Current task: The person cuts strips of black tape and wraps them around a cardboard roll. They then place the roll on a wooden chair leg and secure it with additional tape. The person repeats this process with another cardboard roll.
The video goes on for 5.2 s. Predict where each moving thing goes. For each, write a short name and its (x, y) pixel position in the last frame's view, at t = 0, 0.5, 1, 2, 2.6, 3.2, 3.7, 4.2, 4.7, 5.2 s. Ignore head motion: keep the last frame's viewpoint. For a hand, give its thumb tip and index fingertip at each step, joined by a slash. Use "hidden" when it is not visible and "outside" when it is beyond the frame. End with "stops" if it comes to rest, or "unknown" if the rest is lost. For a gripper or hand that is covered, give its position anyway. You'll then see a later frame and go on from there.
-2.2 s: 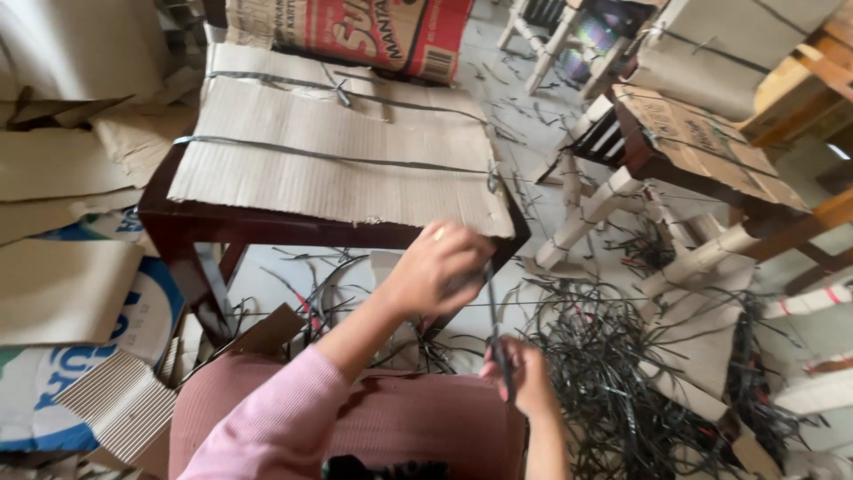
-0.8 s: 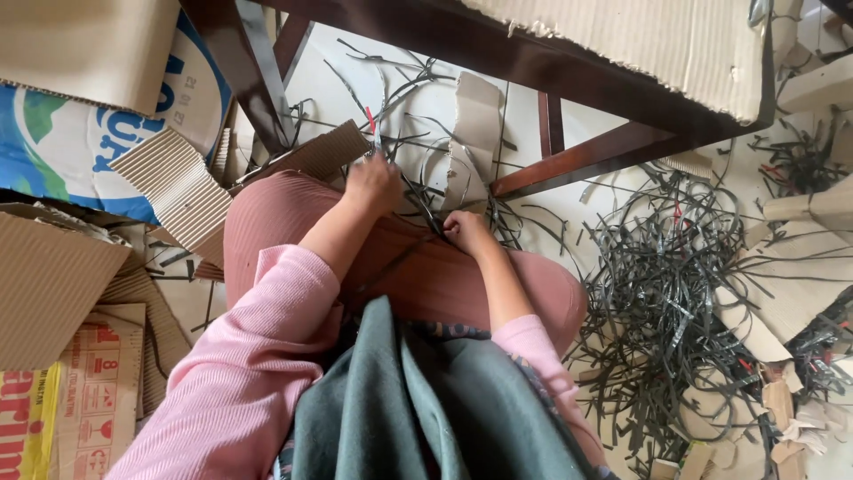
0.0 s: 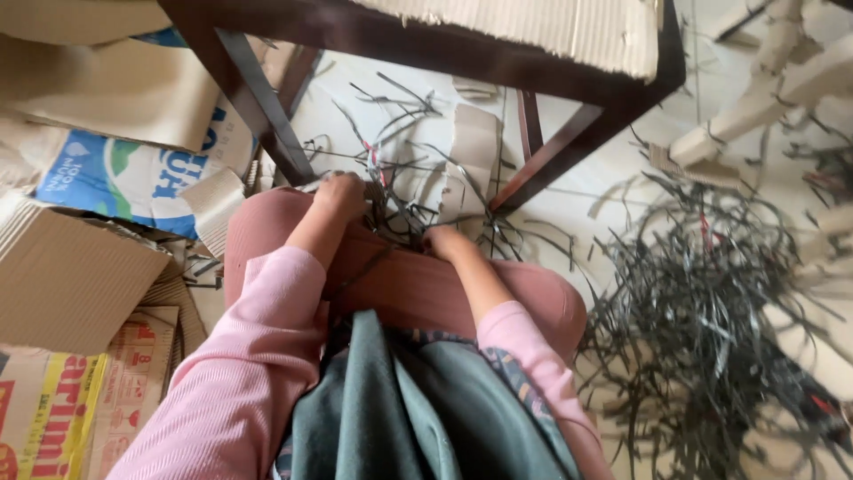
narrow corrugated cardboard strip: (317, 185) (317, 185) (317, 185) (317, 185) (317, 185) (351, 217) (359, 220) (356, 229) stops
small square cardboard piece: hidden hidden hidden hidden hidden hidden hidden (396, 252) (407, 252) (304, 193)
left hand: (366, 202)/(358, 188) (370, 242)/(375, 216) (376, 216)/(386, 201) (392, 252)/(399, 239) (387, 290)/(385, 286) (384, 252)/(381, 240) (398, 253)/(381, 238) (370, 236)/(364, 194) (380, 245)/(375, 219) (318, 208)/(309, 167)
right hand: (419, 252)/(421, 246) (408, 250)/(413, 243) (399, 254)/(408, 256) (409, 278)/(418, 264) (362, 291)/(382, 276) (385, 272)/(399, 270) (380, 236)/(391, 231) (404, 223)/(409, 210) (405, 246)/(403, 221) (359, 248)/(366, 207)

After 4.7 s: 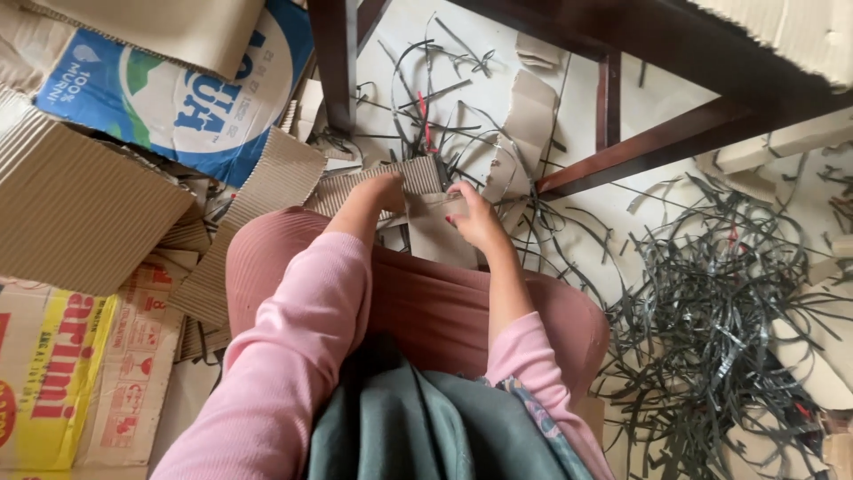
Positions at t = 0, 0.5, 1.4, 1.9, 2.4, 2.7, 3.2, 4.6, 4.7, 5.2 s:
wide corrugated cardboard wrapping sheet: (256, 213) (256, 213) (219, 162) (182, 142) (176, 135) (193, 161) (94, 127) outside outside outside
narrow corrugated cardboard strip: (371, 187) (371, 187) (371, 187) (371, 187) (365, 191) (360, 202) (451, 235) (369, 211) stops
small square cardboard piece: (440, 227) (363, 153) (293, 169) hidden hidden hidden hidden (242, 102) (156, 75) (255, 170)
left hand: (406, 214)/(402, 184) (376, 173)/(375, 122) (294, 224)/(262, 174) (227, 184)/(197, 148) (159, 180)/(144, 159) (136, 189)/(123, 177) (52, 27)/(44, 60) outside outside outside
right hand: (447, 223)/(448, 195) (404, 221)/(417, 176) (390, 249)/(383, 249) (397, 247)/(390, 250) (360, 222)/(347, 210) (331, 226)/(323, 202) (421, 259)/(417, 221) (248, 114)/(242, 94) (180, 99)/(204, 45) (298, 188)/(295, 157)

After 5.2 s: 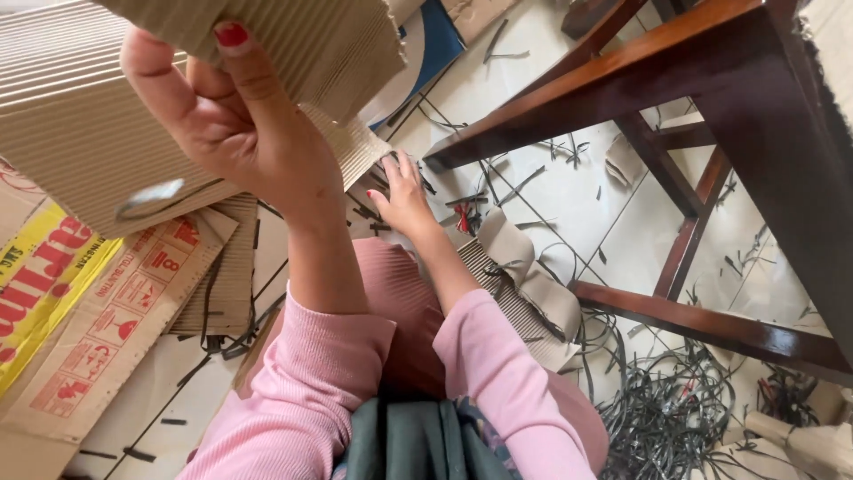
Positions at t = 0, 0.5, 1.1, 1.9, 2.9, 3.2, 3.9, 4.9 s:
wide corrugated cardboard wrapping sheet: (287, 47) (347, 90) (406, 119) (425, 29) (476, 63) (443, 100) (398, 22) (563, 45)
narrow corrugated cardboard strip: (513, 304) (543, 331) (615, 431) (601, 416) stops
torn creased cardboard strip: (529, 273) (552, 288) (580, 357) (563, 348) stops
knotted black tape scrap: hidden hidden hidden (498, 180) (508, 212) (526, 256) (509, 248) (509, 248)
left hand: (234, 39)/(168, 22) (252, 37)/(184, 19) (386, 41)/(340, 59) (405, 44)/(397, 37) (459, 58)/(437, 56) (430, 66)/(413, 54) (387, 34)/outside (556, 128)/(535, 28)
right hand: (373, 193)/(382, 160) (434, 261)/(461, 228) (483, 350)/(499, 339) (476, 194)/(490, 172) (493, 243)/(485, 210) (472, 278)/(474, 280) (402, 225)/(395, 217) (476, 187)/(478, 188)

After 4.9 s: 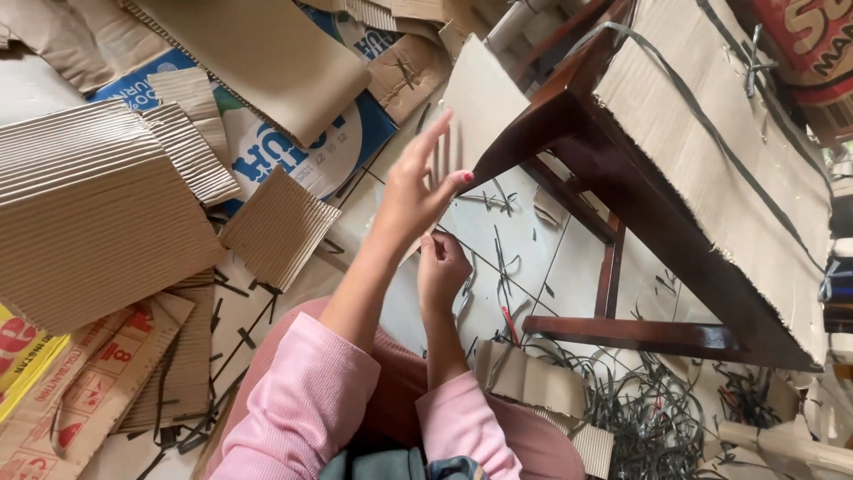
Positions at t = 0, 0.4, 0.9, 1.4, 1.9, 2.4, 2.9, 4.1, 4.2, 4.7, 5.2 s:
wide corrugated cardboard wrapping sheet: (473, 117) (461, 152) (463, 163) (460, 165) (450, 168) (437, 177) (437, 180) (436, 179) (435, 182) (437, 182) (444, 189)
left hand: (477, 177)/(446, 107) (476, 204)/(433, 110) (487, 200)/(448, 120) (493, 190)/(451, 132) (486, 182)/(461, 136) (479, 189)/(450, 138) (439, 204)/(421, 156) (431, 218)/(402, 174) (430, 218)/(402, 174) (421, 233)/(380, 199) (414, 228)/(374, 200)
right hand: (427, 237)/(429, 238) (418, 234)/(426, 237) (458, 223)/(483, 199) (444, 196)/(491, 169) (456, 206)/(470, 176) (466, 149)/(461, 146) (461, 157)/(458, 157) (464, 158)/(456, 156) (465, 158)/(457, 157) (465, 161)/(457, 160) (466, 183)/(441, 162)

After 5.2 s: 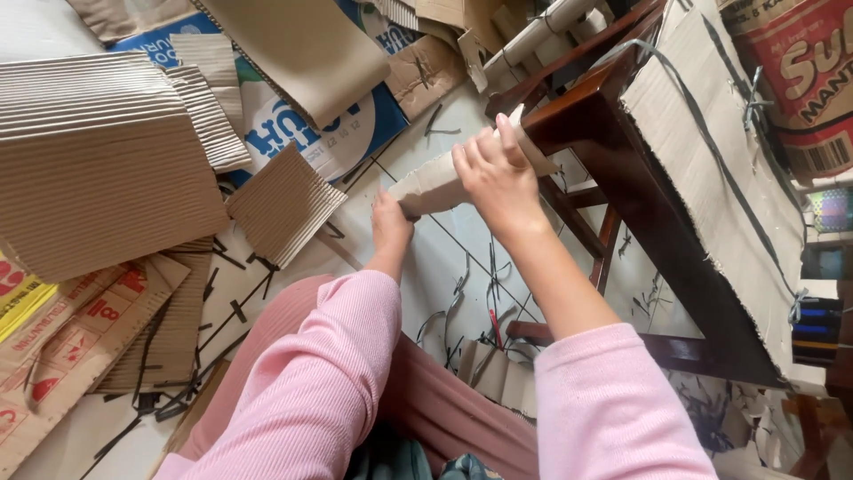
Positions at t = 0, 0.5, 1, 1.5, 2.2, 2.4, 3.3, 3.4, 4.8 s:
wide corrugated cardboard wrapping sheet: (456, 177) (467, 158) (468, 196) (498, 180) (501, 192) (507, 195) (501, 203) (500, 205) (509, 201)
knotted black tape scrap: (458, 288) (458, 288) (458, 288) (458, 288) (458, 288) (457, 295) (484, 291) (473, 274) (473, 274)
left hand: (419, 215)/(382, 183) (428, 201)/(424, 164) (453, 232)/(429, 183) (485, 214)/(483, 173) (524, 214)/(512, 170) (531, 217)/(518, 168) (518, 217)/(506, 167) (518, 219)/(504, 170) (530, 213)/(507, 157)
right hand: (482, 172)/(462, 148) (459, 155)/(460, 150) (467, 189)/(464, 194) (483, 341)/(486, 331) (482, 352)/(476, 347) (454, 335)/(458, 335) (483, 321)/(498, 320) (441, 319)/(453, 328) (529, 309)/(529, 306)

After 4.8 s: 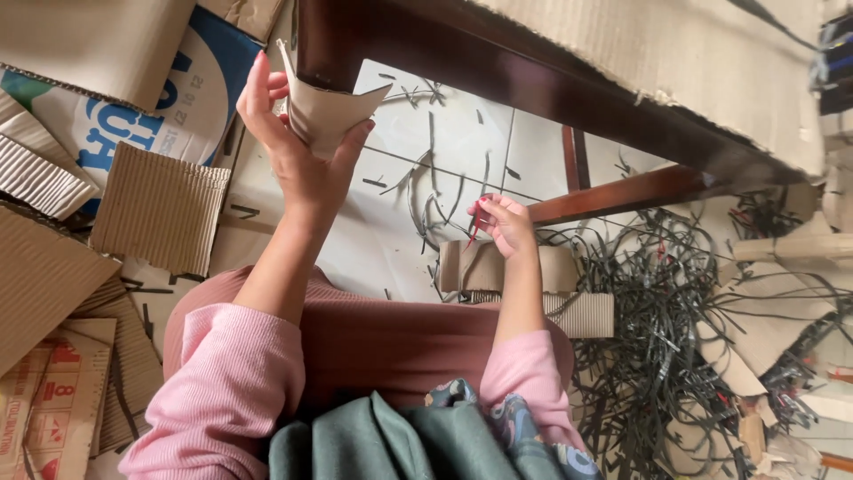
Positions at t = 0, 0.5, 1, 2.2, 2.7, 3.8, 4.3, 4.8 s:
wide corrugated cardboard wrapping sheet: (329, 113) (320, 113) (307, 124) (293, 143) (272, 141) (284, 123) (291, 106) (288, 102)
black tape tie strip: (477, 220) (538, 221) (494, 209) (441, 122) (423, 131) (299, 54) (315, 77) (301, 83)
left hand: (366, 115)/(258, 65) (355, 131)/(267, 93) (361, 125)/(288, 80) (362, 114)/(302, 86) (349, 126)/(288, 78) (228, 37)/(250, 25) (237, 58)/(266, 59) (275, 80)/(294, 99)
right hand: (483, 202)/(484, 199) (530, 249)/(530, 245) (521, 246)/(520, 239) (482, 145)/(477, 139) (461, 117)/(458, 111) (394, 144)/(392, 131) (375, 93)/(397, 90) (334, 88)/(378, 70)

